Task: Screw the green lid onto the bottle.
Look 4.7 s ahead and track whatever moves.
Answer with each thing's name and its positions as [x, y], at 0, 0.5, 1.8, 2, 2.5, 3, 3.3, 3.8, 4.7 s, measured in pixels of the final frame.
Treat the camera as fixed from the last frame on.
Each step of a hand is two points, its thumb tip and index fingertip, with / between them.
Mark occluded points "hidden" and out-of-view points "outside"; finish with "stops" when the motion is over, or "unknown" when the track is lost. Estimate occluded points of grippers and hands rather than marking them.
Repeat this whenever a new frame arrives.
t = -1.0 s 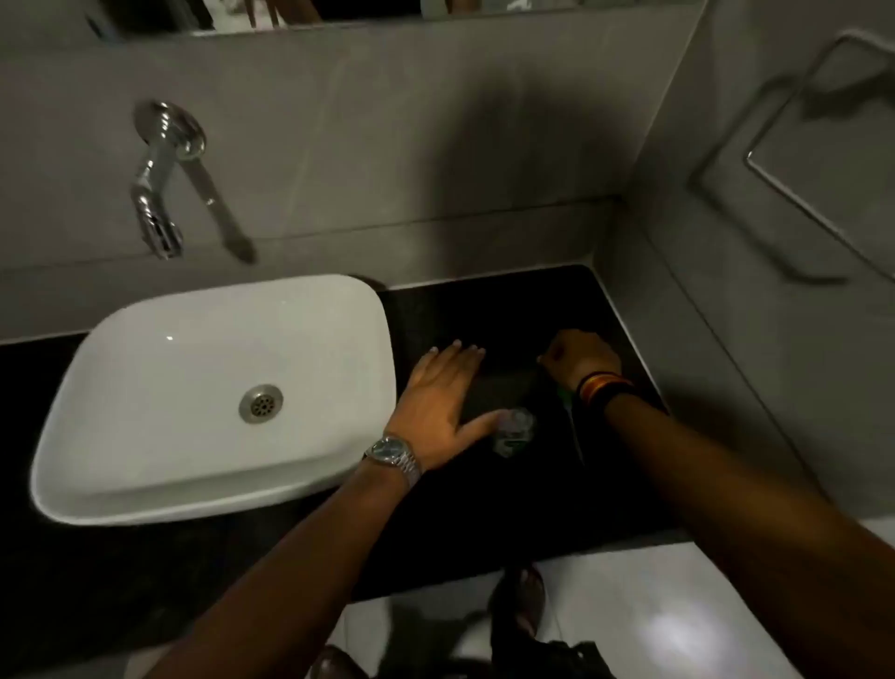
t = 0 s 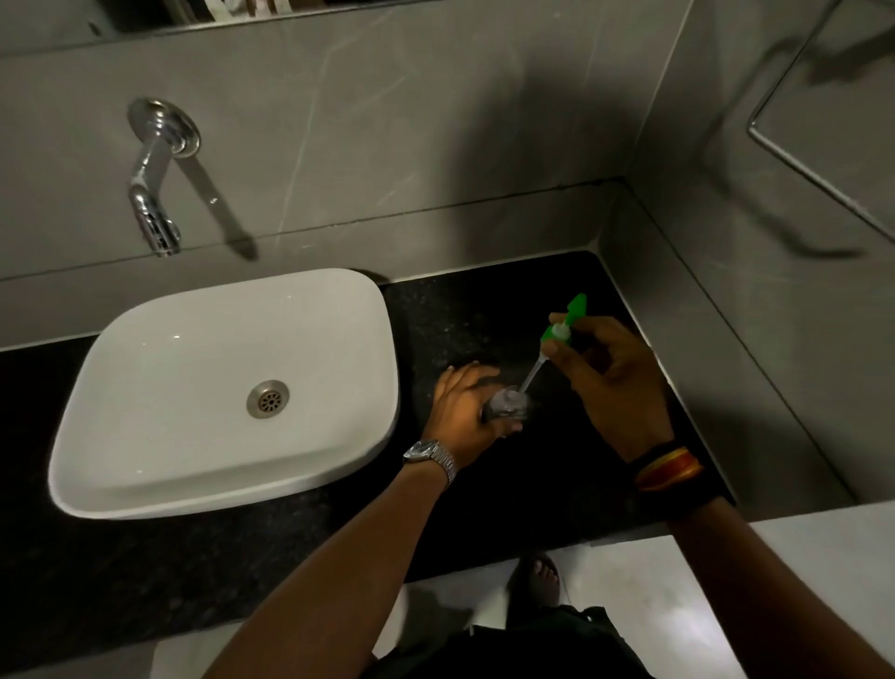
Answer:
green pump lid with tube: [558, 332] [515, 386] [515, 381] [515, 381] [517, 389] [512, 385] [510, 383] [511, 378] [519, 385]
right hand: [549, 348]/[555, 322] [503, 408]/[515, 393] [499, 401]/[527, 386] [508, 406]/[514, 380] [498, 402]/[521, 386] [504, 405]/[511, 375] [498, 404]/[505, 377] [502, 393]/[497, 360] [524, 383]/[506, 389]

